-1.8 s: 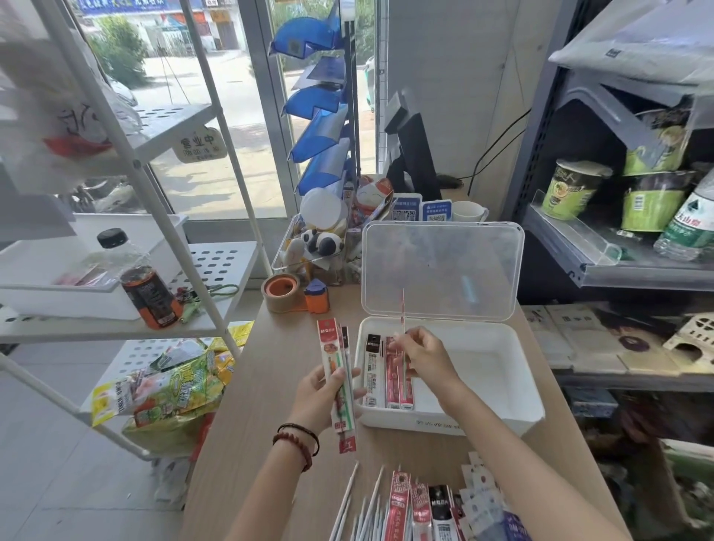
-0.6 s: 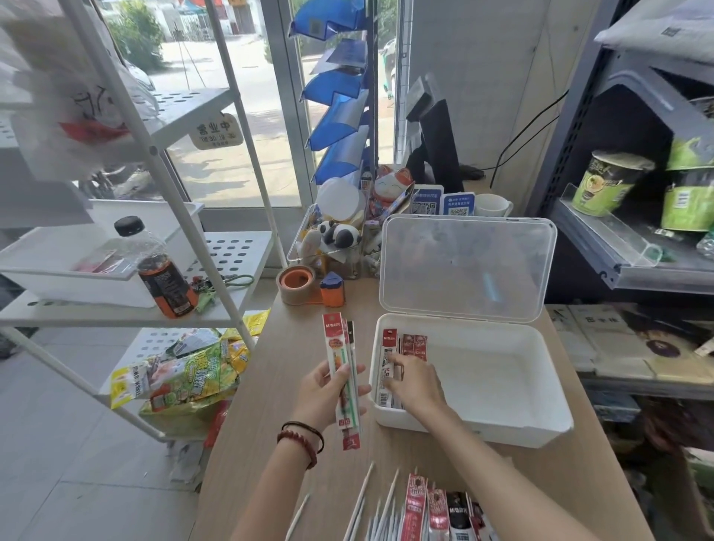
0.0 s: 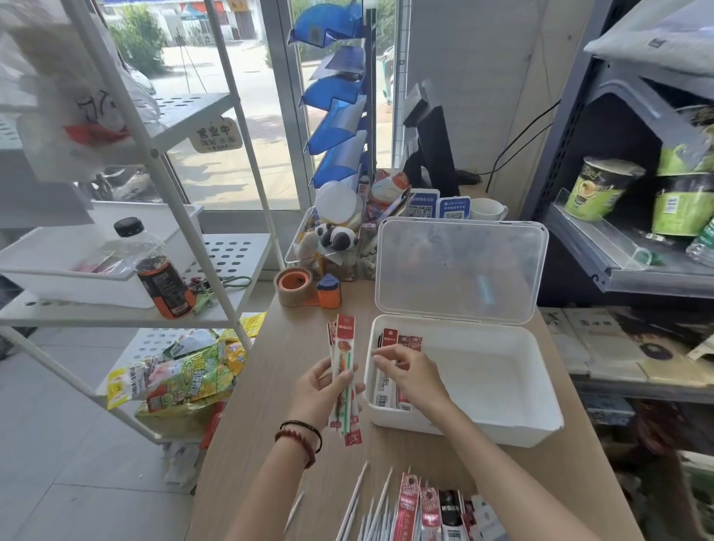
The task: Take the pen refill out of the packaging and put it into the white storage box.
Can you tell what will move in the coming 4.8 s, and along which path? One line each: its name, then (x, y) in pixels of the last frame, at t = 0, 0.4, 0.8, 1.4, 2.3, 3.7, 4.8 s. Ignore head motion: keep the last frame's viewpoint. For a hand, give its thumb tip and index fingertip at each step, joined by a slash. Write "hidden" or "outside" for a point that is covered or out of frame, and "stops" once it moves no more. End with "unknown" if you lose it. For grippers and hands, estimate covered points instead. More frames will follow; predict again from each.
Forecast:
white and green refill packet with red top: (344, 373) (373, 368) (414, 349) (384, 366) (385, 373) (385, 373) hidden
red refill packet: hidden (360, 378) (354, 374) (350, 375) (359, 368) (409, 370) (411, 378)
white refill packet with black top: hidden hidden hidden hidden (345, 370) (356, 369) (394, 353)
left hand: (354, 375)/(349, 359) (372, 376)/(371, 356) (362, 373)/(363, 358) (355, 375)/(356, 359) (363, 373)/(358, 358) (360, 370)/(357, 349) (384, 365)/(378, 350)
right hand: (374, 357)/(372, 354) (374, 355)/(378, 355) (416, 329)/(407, 339) (391, 358)/(392, 343) (368, 347)/(371, 345) (412, 381)/(405, 362) (397, 349)/(405, 337)

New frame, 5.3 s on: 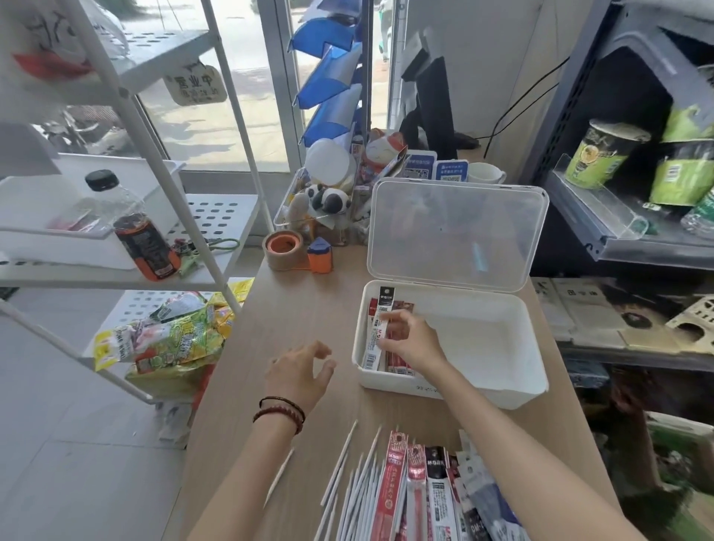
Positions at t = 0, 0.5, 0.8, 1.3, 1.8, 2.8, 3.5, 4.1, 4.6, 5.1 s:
white and green refill packet with black top: hidden hidden hidden hidden hidden hidden hidden (397, 535) (396, 499) (401, 527)
white refill packet with black top: hidden hidden hidden hidden hidden hidden hidden (389, 487) (375, 459) (380, 485)
left hand: (331, 355)/(328, 350) (330, 361)/(329, 354) (325, 350)/(324, 342) (349, 392)/(346, 380) (418, 505)/(389, 459) outside/(422, 485) outside/(433, 529) (401, 501)/(403, 489) (395, 465)/(392, 455) (397, 493)/(398, 482)
right hand: (377, 342)/(381, 316) (365, 347)/(366, 321) (369, 334)/(371, 309) (413, 372)/(412, 356) (499, 521)/(524, 483) (496, 527)/(518, 489) (497, 527)/(520, 488) (499, 525)/(520, 490) (411, 504)/(415, 481) (398, 518)/(402, 511)

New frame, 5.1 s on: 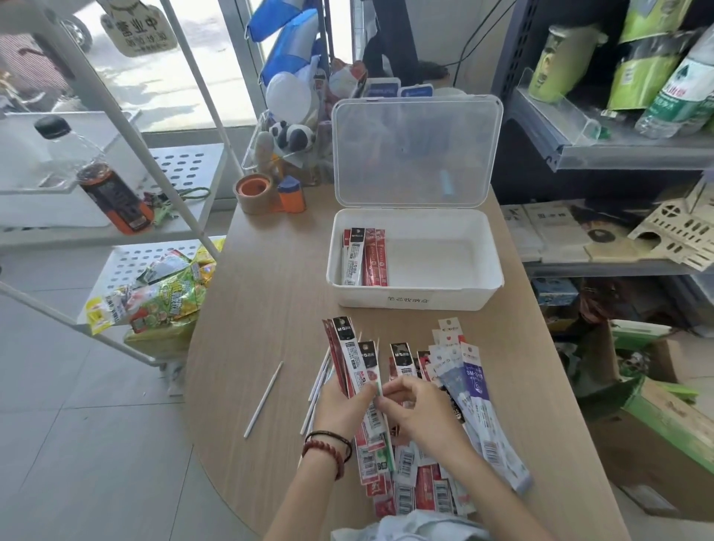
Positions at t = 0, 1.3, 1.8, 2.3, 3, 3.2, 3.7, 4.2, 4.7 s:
white and green refill packet with black top: (377, 404) (383, 264) (370, 244) (353, 260) (348, 259) (348, 259) (349, 261) (350, 259) (346, 250)
white refill packet with black top: (358, 376) (349, 280) (315, 255) (297, 261) (300, 265) (298, 265) (296, 267) (304, 262) (314, 257)
left hand: (373, 380)/(374, 372) (367, 285)/(369, 279) (340, 260)/(334, 254) (314, 256)/(322, 260) (320, 264)/(317, 270) (319, 264)/(314, 268) (315, 266)/(313, 269) (323, 261)/(317, 264) (331, 260)/(322, 265)
right hand: (374, 397)/(378, 393) (377, 259)/(378, 263) (366, 243)/(360, 242) (350, 265)/(359, 249) (353, 260)/(357, 240) (348, 261)/(354, 241) (349, 261)/(349, 243) (349, 257)/(351, 237) (329, 247)/(329, 254)

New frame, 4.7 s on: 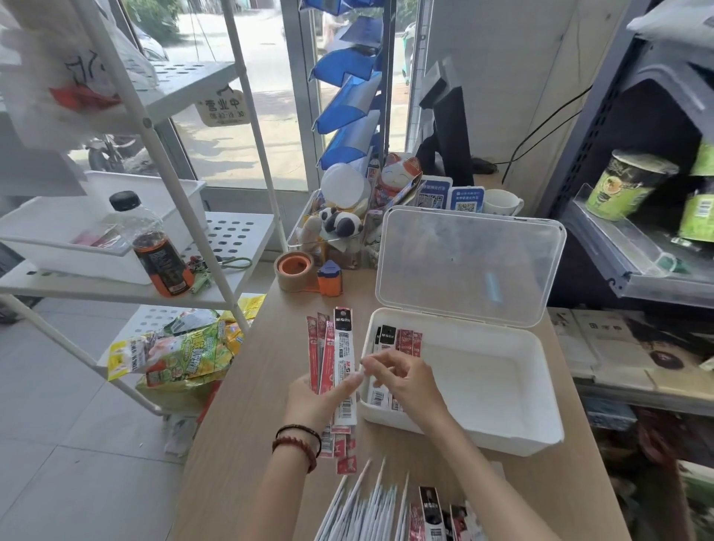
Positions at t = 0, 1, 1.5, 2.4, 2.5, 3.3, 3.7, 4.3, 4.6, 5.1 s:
white refill packet with black top: (345, 366) (379, 358) (380, 368) hidden hidden (388, 371) stops
red refill packet: (329, 368) (351, 370) (335, 373) (388, 385) (399, 386) (408, 375) (411, 374) hidden hidden hidden
red refill packet: hidden hidden hidden hidden hidden hidden hidden (404, 381) (420, 372) (429, 378)
red refill packet: hidden (336, 391) (318, 395) (364, 401) (375, 401) (358, 395) (358, 397) (383, 400) (386, 393) (380, 393)
red refill packet: hidden (316, 378) (299, 382) hidden hidden (343, 386) (341, 390) (354, 388) (362, 391) (362, 394)
left hand: (364, 376)/(352, 378) (360, 379)/(355, 383) (341, 377)/(340, 385) (397, 397)/(391, 387) (405, 399)/(399, 390) (382, 394)/(381, 384) (383, 402)/(379, 391) (404, 417)/(394, 399) (406, 403)/(401, 402) (397, 398)/(395, 398)
right hand: (363, 361)/(361, 365) (383, 349)/(386, 354) (378, 364)/(386, 335) (392, 380)/(395, 372) (403, 379)/(407, 372) (410, 372)/(419, 372) (401, 380)/(408, 368) (395, 389)/(396, 386) (409, 378)/(412, 385) (421, 364)/(427, 373)

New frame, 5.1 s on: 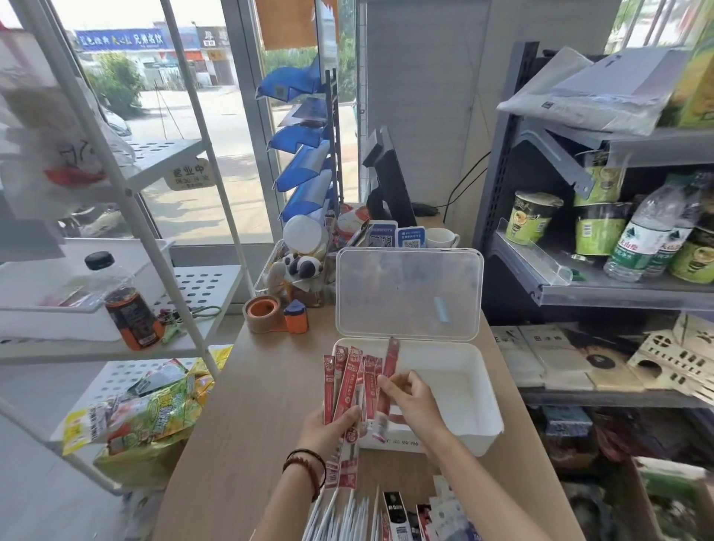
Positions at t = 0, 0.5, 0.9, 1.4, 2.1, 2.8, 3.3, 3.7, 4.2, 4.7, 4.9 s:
red refill packet: (386, 388) (375, 378) (368, 390) (367, 391) hidden hidden hidden hidden hidden hidden hidden
red refill packet: (345, 408) (343, 404) (341, 402) (333, 405) (337, 384) (339, 393) (339, 394) (334, 387) (357, 388) (381, 370) (383, 378)
red refill packet: (329, 412) (328, 413) (326, 409) (323, 411) (330, 400) (333, 409) (333, 409) (323, 399) (335, 398) (330, 398) (327, 398)
left hand: (360, 410)/(359, 412) (359, 407)/(357, 409) (358, 409)/(357, 412) (354, 406)/(358, 412) (357, 378)/(362, 386) (360, 390)/(361, 400) (360, 391)/(358, 403) (337, 376)/(343, 390) (360, 388)/(361, 385) (347, 385)/(351, 393) (345, 385)/(348, 390)
right hand: (377, 376)/(385, 385) (376, 377)/(371, 368) (370, 402)/(371, 373) (368, 373)/(363, 384) (366, 381)/(367, 390) (377, 391)/(375, 382) (370, 404)/(373, 381) (370, 399)/(366, 383) (360, 380)/(360, 384) (387, 366)/(385, 373) (389, 371)/(390, 374)

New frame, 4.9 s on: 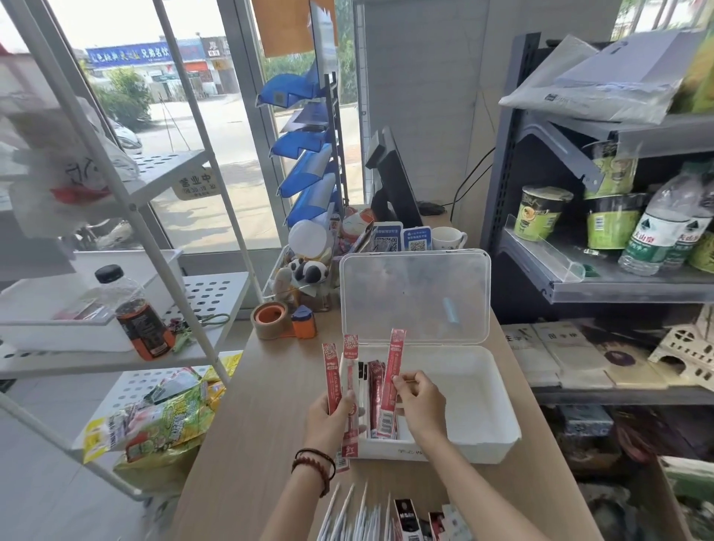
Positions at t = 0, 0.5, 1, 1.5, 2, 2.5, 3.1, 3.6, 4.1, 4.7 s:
red refill packet: (392, 383) (375, 399) (376, 397) (377, 400) (377, 400) (377, 400) hidden hidden hidden hidden
red refill packet: (350, 395) (343, 395) (340, 401) (355, 400) (397, 397) (393, 387) (383, 385) (377, 397) (383, 401) (383, 401)
red refill packet: (335, 405) (331, 407) (327, 406) (340, 392) (335, 394) (346, 374) (347, 389) (341, 390) (361, 380) (388, 375)
left hand: (353, 391)/(355, 397) (346, 389)/(352, 402) (344, 395)/(353, 402) (359, 394)/(361, 393) (342, 390)/(357, 392) (350, 367)/(356, 380) (354, 378)/(345, 375) (348, 381)/(340, 378) (363, 373)/(353, 367) (358, 378)/(355, 374)
right hand: (398, 376)/(398, 379) (379, 405)/(380, 382) (370, 422)/(368, 398) (365, 387)/(366, 388) (388, 373)/(396, 387) (396, 383)/(388, 370) (388, 387)/(385, 371) (377, 404)/(375, 387) (367, 384)/(376, 373) (381, 380)/(388, 390)

